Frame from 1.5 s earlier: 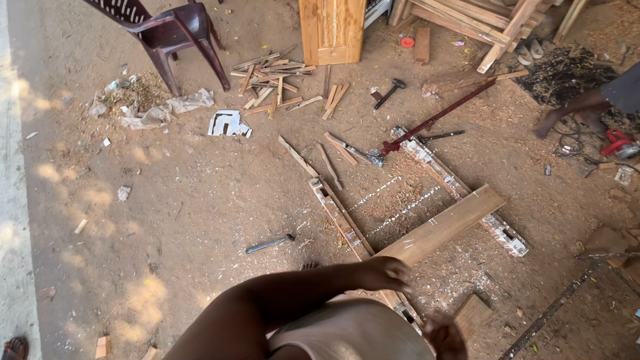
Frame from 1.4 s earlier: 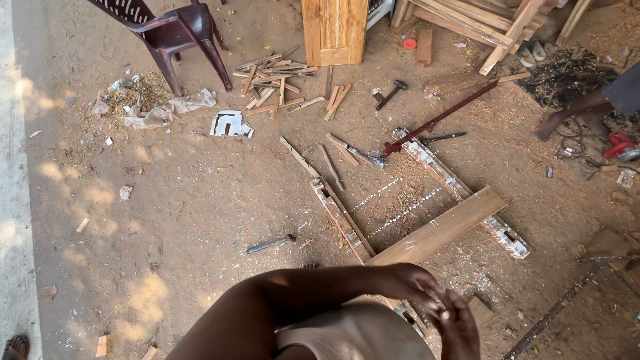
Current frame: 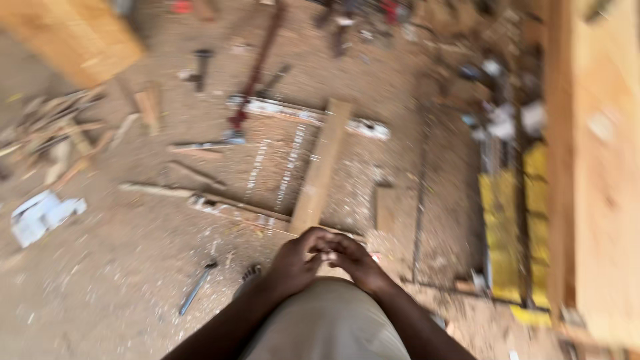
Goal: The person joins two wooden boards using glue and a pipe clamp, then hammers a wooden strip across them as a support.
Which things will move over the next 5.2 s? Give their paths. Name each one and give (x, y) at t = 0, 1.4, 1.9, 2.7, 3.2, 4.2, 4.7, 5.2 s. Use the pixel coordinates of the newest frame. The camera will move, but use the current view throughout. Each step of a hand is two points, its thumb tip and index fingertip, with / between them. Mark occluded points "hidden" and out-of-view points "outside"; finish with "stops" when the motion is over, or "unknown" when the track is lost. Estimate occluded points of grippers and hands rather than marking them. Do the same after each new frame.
wooden board with saw marks: hidden (306, 198) (306, 198) (287, 243) (288, 240) (289, 235) stops
wooden board with two white glue streaks: (322, 165) (322, 165) (322, 165) (313, 249) (314, 247) (312, 242) stops
left hand: (325, 254)/(330, 236) outside (275, 279)/(265, 261) (282, 287)/(267, 262) stops
right hand: (333, 256)/(326, 238) outside (335, 261)/(339, 256) (315, 265)/(323, 261) (315, 268)/(326, 266) (310, 258)/(325, 255) (309, 260)/(327, 259) (306, 262)/(326, 260)

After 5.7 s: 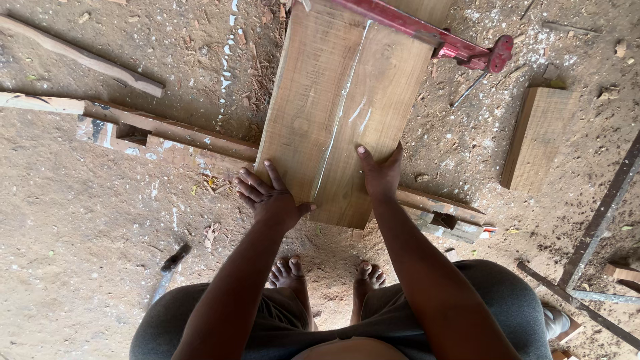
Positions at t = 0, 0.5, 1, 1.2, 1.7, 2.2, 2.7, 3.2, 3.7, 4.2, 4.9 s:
long red bar clamp: (395, 20) (395, 20) (395, 20) (395, 20) (395, 20) (395, 20) (395, 20) outside (348, 6) (348, 20) (350, 17)
right hand: (357, 149)/(397, 139) (357, 149)/(397, 140) (355, 151)/(399, 145) (355, 151)/(399, 146) (356, 151)/(395, 144) (359, 144)/(401, 145) (422, 79)/(467, 51) (452, 34)/(463, 32) (442, 42)/(453, 33) (434, 60)/(436, 40) (323, 203)/(354, 141)

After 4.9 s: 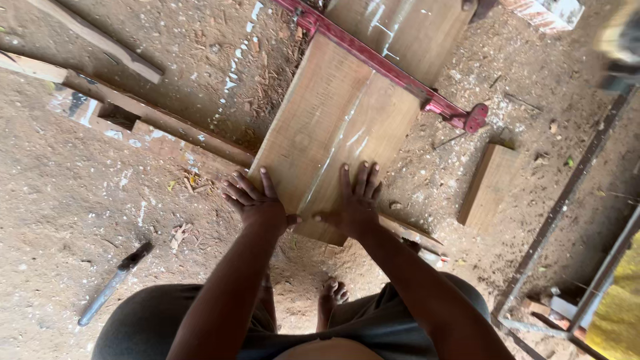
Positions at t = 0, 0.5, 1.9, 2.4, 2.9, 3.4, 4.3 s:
left hand: (299, 221)/(260, 169) (299, 220)/(259, 168) (300, 219)/(257, 166) (304, 222)/(292, 157) stops
right hand: (312, 217)/(348, 162) (312, 219)/(346, 165) (316, 218)/(349, 162) (320, 208)/(349, 161) (320, 206)/(348, 161) (319, 206)/(346, 162) (315, 203)/(344, 161)

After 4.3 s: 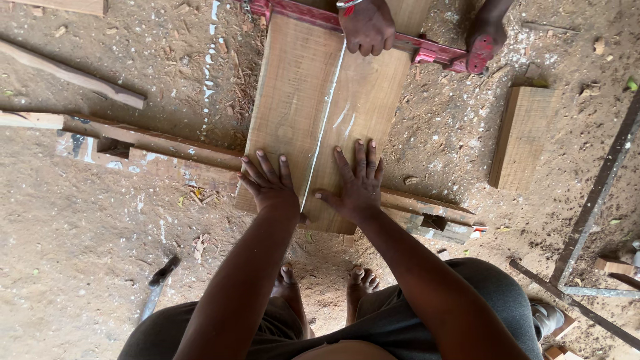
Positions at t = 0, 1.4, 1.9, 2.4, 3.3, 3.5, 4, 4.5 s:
right hand: (314, 196)/(337, 146) (314, 197)/(337, 148) (413, 123)/(408, 118) (382, 120)/(345, 115) (373, 117)/(342, 112) (371, 116)/(341, 111) (392, 118)/(376, 116) (372, 127)/(403, 116)

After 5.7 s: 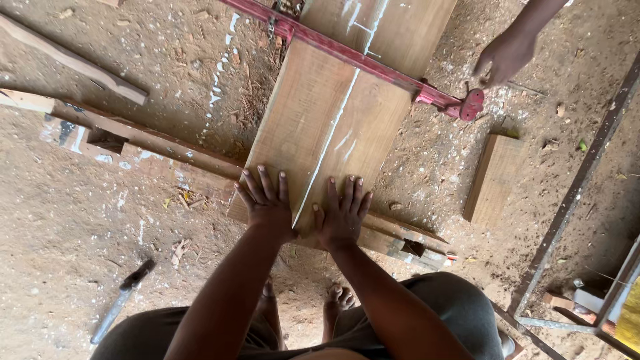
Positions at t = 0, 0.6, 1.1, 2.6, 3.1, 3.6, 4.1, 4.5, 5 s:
pale tapered wooden strip: (25, 100) (25, 100) (25, 100) hidden hidden hidden outside (319, 176) (320, 182)
left hand: (298, 235)/(280, 170) (298, 231)/(275, 170) (249, 214)/(252, 176) (132, 157)/(79, 138) unknown
right hand: (316, 204)/(333, 176) (314, 202)/(329, 175) (313, 197)/(332, 166) (276, 191)/(294, 149) (234, 186)/(226, 120) (235, 195)/(228, 129) (249, 196)/(244, 147) (376, 229)/(377, 210) (327, 262)/(324, 244)

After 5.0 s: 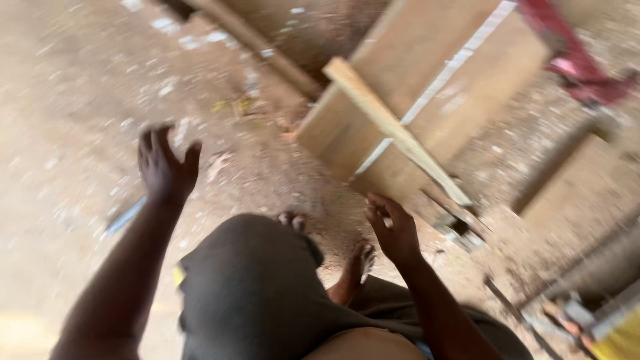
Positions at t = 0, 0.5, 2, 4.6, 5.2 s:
hammer with metal handle: (128, 215) (199, 170) (542, 180) (530, 128) (480, 150)
left hand: (206, 146)/(182, 125) (223, 179)/(218, 162) (277, 68)/(275, 70) unknown
right hand: (373, 215)/(376, 197) (343, 217)/(344, 193) (553, 186)/(543, 177) (522, 205)/(523, 196) (510, 170)/(506, 157)

